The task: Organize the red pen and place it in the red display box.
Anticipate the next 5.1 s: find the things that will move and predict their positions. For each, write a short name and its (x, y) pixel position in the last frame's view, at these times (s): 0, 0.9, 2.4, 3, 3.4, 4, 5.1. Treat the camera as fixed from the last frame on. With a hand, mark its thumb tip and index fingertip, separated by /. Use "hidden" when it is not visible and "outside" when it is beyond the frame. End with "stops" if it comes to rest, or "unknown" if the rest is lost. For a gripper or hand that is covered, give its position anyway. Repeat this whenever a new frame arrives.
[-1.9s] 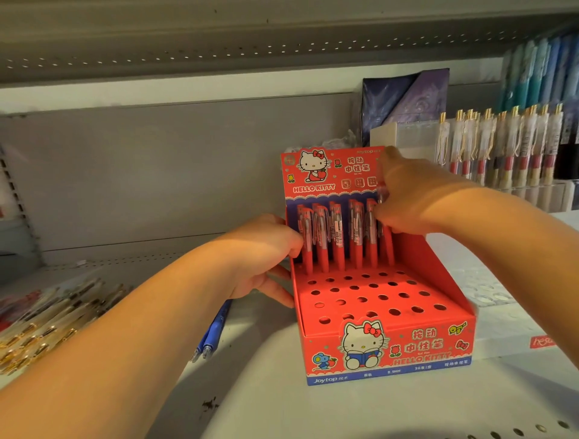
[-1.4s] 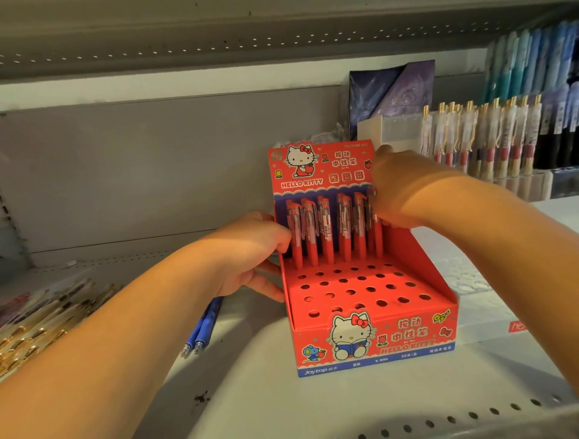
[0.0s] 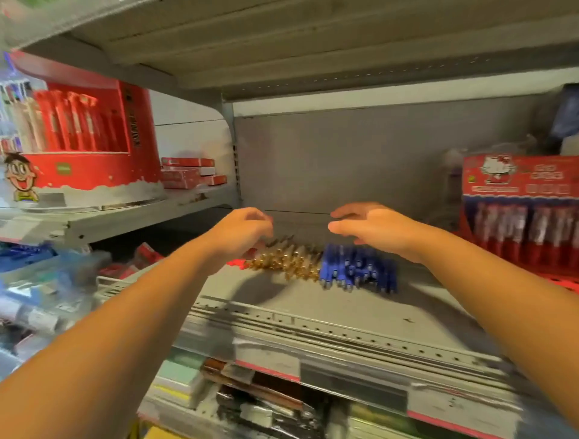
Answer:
bunch of red pens: (239, 262) (253, 261) (268, 248) (269, 250) (263, 248) (251, 227) (550, 276)
red pen with clear cap: hidden hidden (257, 257) (265, 240) (260, 228) (269, 196) outside
left hand: (272, 233)/(276, 229) (248, 239)/(233, 251) (229, 253)/(245, 230) (231, 252)/(248, 234) (233, 251)/(237, 247) (228, 228)/(223, 232) outside
right hand: (327, 226)/(327, 217) (249, 250)/(247, 254) (248, 249)/(255, 245) (257, 224)/(264, 231) (259, 220)/(264, 228) (271, 198)/(270, 208) outside

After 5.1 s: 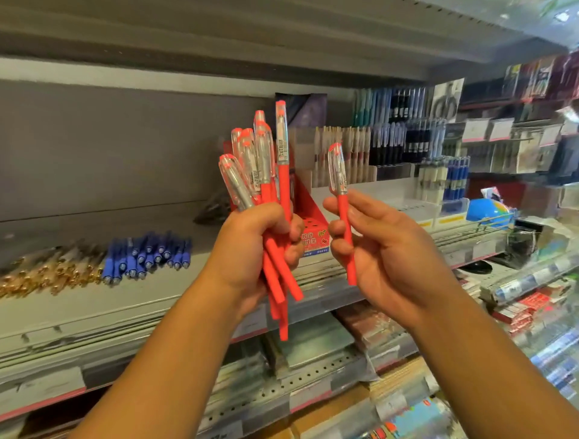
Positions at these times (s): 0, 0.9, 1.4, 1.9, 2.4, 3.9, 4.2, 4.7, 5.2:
bunch of red pens: (265, 215) (242, 138) (215, 172) (224, 174) (230, 177) (230, 182) (234, 180) (242, 180) (243, 181)
red pen with clear cap: (344, 213) (274, 162) (253, 185) (248, 200) stops
left hand: (289, 231)/(290, 225) (256, 147)/(252, 144) (223, 180)/(227, 177) (235, 177)/(238, 181) (244, 181)/(249, 184) (250, 177)/(247, 184) (256, 176)/(253, 184) (263, 181)/(263, 184) (262, 175)/(257, 189)
right hand: (340, 213)/(322, 194) (262, 162)/(274, 122) (245, 184)/(246, 148) (244, 196)/(238, 182) (253, 195)/(243, 171) (255, 187)/(257, 168) (256, 192)/(255, 178) (258, 162)/(262, 157) (260, 164)/(263, 159)

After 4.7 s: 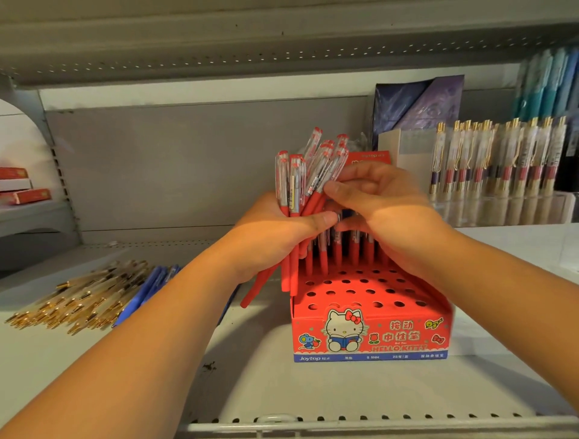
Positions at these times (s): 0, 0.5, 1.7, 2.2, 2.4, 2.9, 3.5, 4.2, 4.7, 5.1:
bunch of red pens: (296, 213) (296, 215) (286, 212) (285, 211) (286, 213) (294, 213) (281, 215) (283, 215) (287, 216) (291, 221)
red pen with clear cap: (318, 195) (321, 196) (344, 224) (341, 239) stops
red pen with clear cap: hidden hidden hidden hidden hidden (328, 190) (365, 207) (360, 235) stops
left hand: (331, 215)/(328, 221) (329, 207)/(316, 230) (320, 197)/(314, 216) (318, 197)/(314, 213) (322, 197)/(320, 215) (326, 203)/(325, 216) (311, 200)/(310, 221) (312, 201)/(310, 218) (322, 207)/(319, 223) (330, 213)/(327, 230)
right hand: (323, 186)/(332, 178) (328, 189)/(333, 180) (327, 225)/(334, 171) (329, 229)/(338, 212) (330, 221)/(341, 214) (333, 178)/(333, 176) (366, 179)/(363, 155) (363, 223)/(354, 214) (339, 185)/(333, 165) (337, 169)/(342, 164)

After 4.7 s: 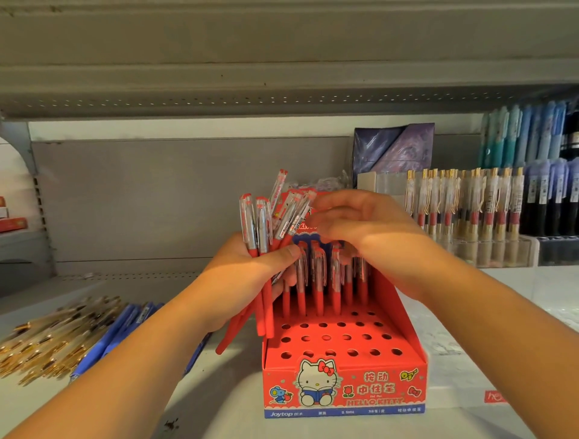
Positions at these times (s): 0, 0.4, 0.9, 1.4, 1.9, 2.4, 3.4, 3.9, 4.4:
red pen with clear cap: hidden (301, 237) (361, 212) (353, 264) (354, 280) (352, 287) stops
red pen with clear cap: hidden hidden hidden hidden hidden (285, 257) (369, 257) (367, 267) (370, 280)
left hand: (298, 249)/(294, 266) (306, 256)/(301, 274) (300, 252)/(296, 268) (299, 250)/(296, 266) (298, 248)/(296, 261) (308, 261)/(308, 270) (293, 243)/(277, 252) (291, 238)/(278, 253) (299, 232)/(281, 251)
right hand: (315, 228)/(308, 210) (311, 213)/(316, 209) (359, 178)/(374, 152) (342, 233)/(349, 210) (350, 239)/(356, 247) (301, 234)/(305, 217) (357, 204)/(356, 196) (358, 215)/(361, 210) (365, 247)/(373, 242)

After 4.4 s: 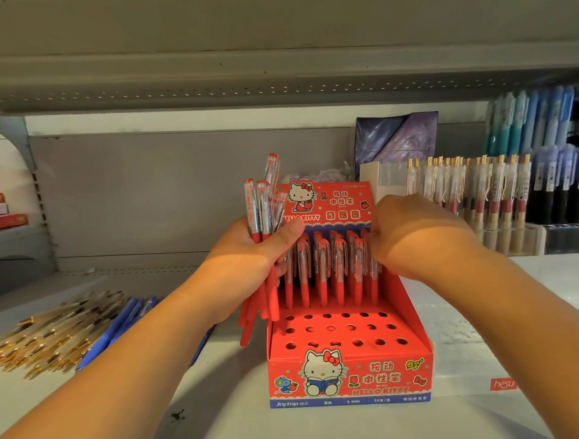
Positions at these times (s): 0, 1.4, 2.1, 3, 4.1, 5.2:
bunch of red pens: (263, 247) (247, 237) (252, 239) (261, 243) (252, 240) (254, 242)
red pen with clear cap: (375, 270) (374, 295) stops
red pen with clear cap: hidden (310, 249) (293, 270) (284, 288) stops
red pen with clear cap: hidden hidden hidden (275, 233) (319, 240) (313, 263)
left hand: (302, 222)/(284, 241) (266, 201)/(267, 220) (273, 204)/(273, 227) (293, 206)/(291, 237) (276, 195)/(283, 229) (279, 197)/(286, 228)
right hand: (369, 237)/(377, 232) (313, 205)/(334, 194) (288, 253)/(296, 234) (291, 230)/(293, 195) (318, 210)/(340, 176) (298, 234)/(315, 209)

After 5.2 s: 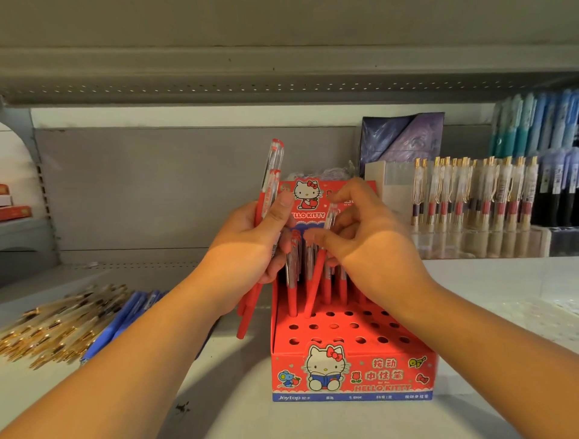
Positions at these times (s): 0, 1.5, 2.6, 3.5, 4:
bunch of red pens: (261, 237) (279, 252) (267, 243) (279, 241) (285, 247)
red pen with clear cap: (320, 260) (315, 282) stops
red pen with clear cap: hidden (286, 245) (346, 249) (330, 280) (330, 280)
left hand: (288, 193)/(293, 224) (314, 218)/(322, 238) (297, 209)/(289, 227) (305, 217)/(319, 215) (313, 223)/(329, 215)
right hand: (304, 231)/(323, 206) (302, 231)/(302, 214) (354, 194)/(353, 190) (327, 227)/(312, 209) (308, 224)/(307, 212)

